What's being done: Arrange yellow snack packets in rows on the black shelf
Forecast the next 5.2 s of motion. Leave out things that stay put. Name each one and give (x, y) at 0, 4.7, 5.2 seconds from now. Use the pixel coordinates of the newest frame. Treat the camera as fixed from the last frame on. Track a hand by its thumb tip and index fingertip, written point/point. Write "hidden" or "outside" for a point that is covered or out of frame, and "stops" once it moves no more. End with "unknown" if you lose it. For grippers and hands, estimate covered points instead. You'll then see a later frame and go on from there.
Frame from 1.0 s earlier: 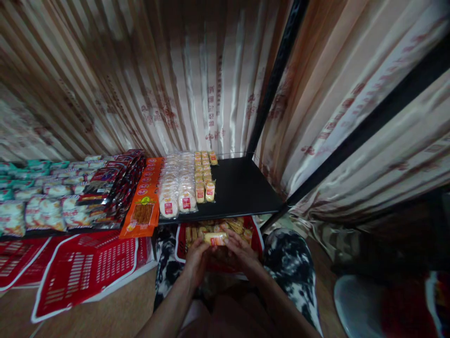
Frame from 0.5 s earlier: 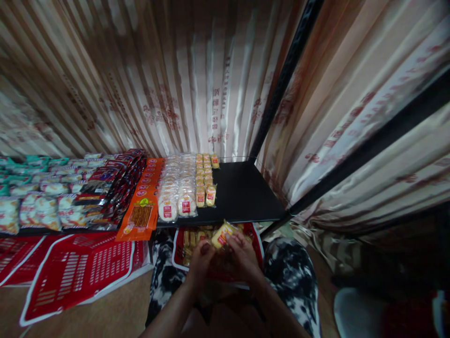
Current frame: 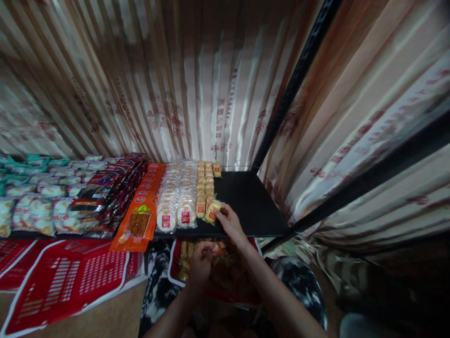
yellow snack packet with red label: (214, 211) (216, 174) (216, 174)

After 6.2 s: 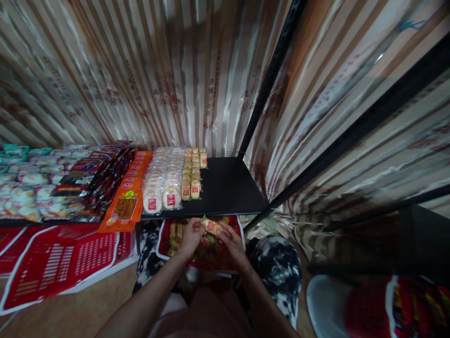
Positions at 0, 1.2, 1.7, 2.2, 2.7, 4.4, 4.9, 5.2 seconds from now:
yellow snack packet with red label: (212, 226) (221, 190) (211, 168) (206, 165) stops
left hand: (207, 225)/(204, 224) (215, 212)/(214, 206) (214, 179)/(212, 174) (210, 173)/(207, 169) (214, 179)/(212, 176) unknown
right hand: (219, 231)/(218, 223) (221, 190)/(224, 187) (213, 169)/(214, 168) (207, 165)/(209, 162) (212, 171)/(214, 169) (209, 217)/(209, 213) unknown

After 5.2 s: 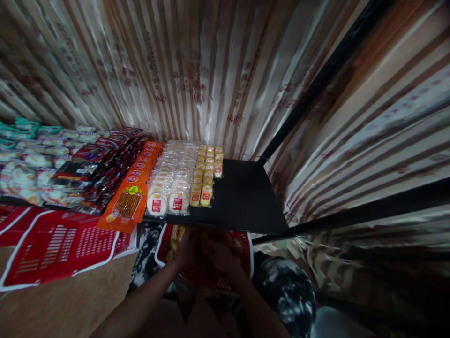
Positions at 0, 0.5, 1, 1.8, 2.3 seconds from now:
yellow snack packet with red label: hidden hidden (197, 251) (199, 251) (207, 254)
left hand: (197, 248)/(202, 234) (187, 260)/(192, 240) (194, 258)/(195, 243) (191, 254)/(195, 234) (208, 241)/(209, 234)
right hand: (209, 249)/(206, 250) (207, 266)/(202, 256) (209, 258)/(206, 244) (206, 259)/(206, 256) (207, 264)/(208, 251)

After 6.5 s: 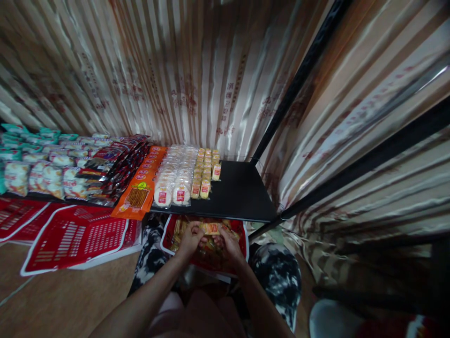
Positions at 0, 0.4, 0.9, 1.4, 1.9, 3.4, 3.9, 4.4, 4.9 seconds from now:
yellow snack packet with red label: (210, 228) (211, 225) (225, 208) (222, 178) (218, 175) stops
left hand: (204, 227)/(201, 222) (204, 221)/(207, 212) (219, 208)/(218, 194) (224, 198)/(222, 191) (223, 191)/(219, 184) unknown
right hand: (218, 226)/(215, 234) (219, 229)/(216, 227) (226, 213)/(225, 210) (223, 182)/(223, 182) (219, 176)/(219, 174) (219, 212)/(215, 209) (210, 244)/(206, 240) (212, 243)/(208, 234) (211, 238)/(208, 232)

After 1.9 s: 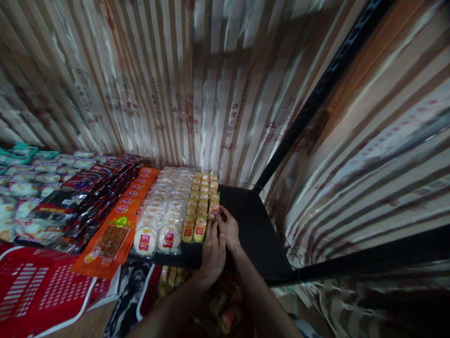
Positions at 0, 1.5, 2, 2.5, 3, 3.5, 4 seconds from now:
yellow snack packet with red label: hidden hidden hidden hidden hidden (202, 293) (219, 264)
right hand: (217, 212)/(217, 207) (215, 274)/(210, 265) (202, 313)/(198, 302) (206, 305)/(201, 287) (205, 298)/(201, 285) (201, 308)/(203, 302) (219, 276)/(219, 269)

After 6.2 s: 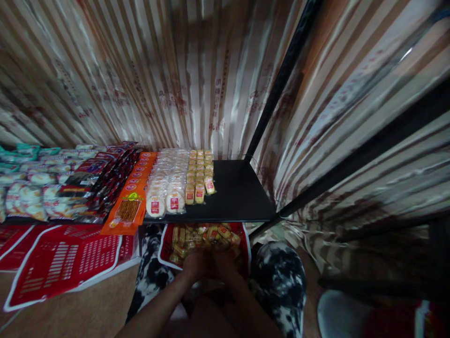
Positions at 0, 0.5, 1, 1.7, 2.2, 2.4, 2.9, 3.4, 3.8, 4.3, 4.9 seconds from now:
yellow snack packet with red label: hidden hidden (218, 237) (215, 238) (214, 239) (211, 241) (211, 242) (214, 239) (219, 197) (211, 190) (210, 189)
left hand: (206, 256)/(211, 255) (203, 258)/(208, 257) (210, 239)/(208, 230) (213, 233)/(210, 231) unknown
right hand: (213, 257)/(207, 252) (211, 259)/(208, 256) (221, 236)/(221, 232) (221, 240)/(221, 233) (225, 236)/(223, 238) (224, 235)/(221, 233) (223, 243)/(219, 232) (214, 242)/(213, 231) (219, 200)/(220, 195) (213, 192)/(213, 187) (211, 194)/(212, 185)

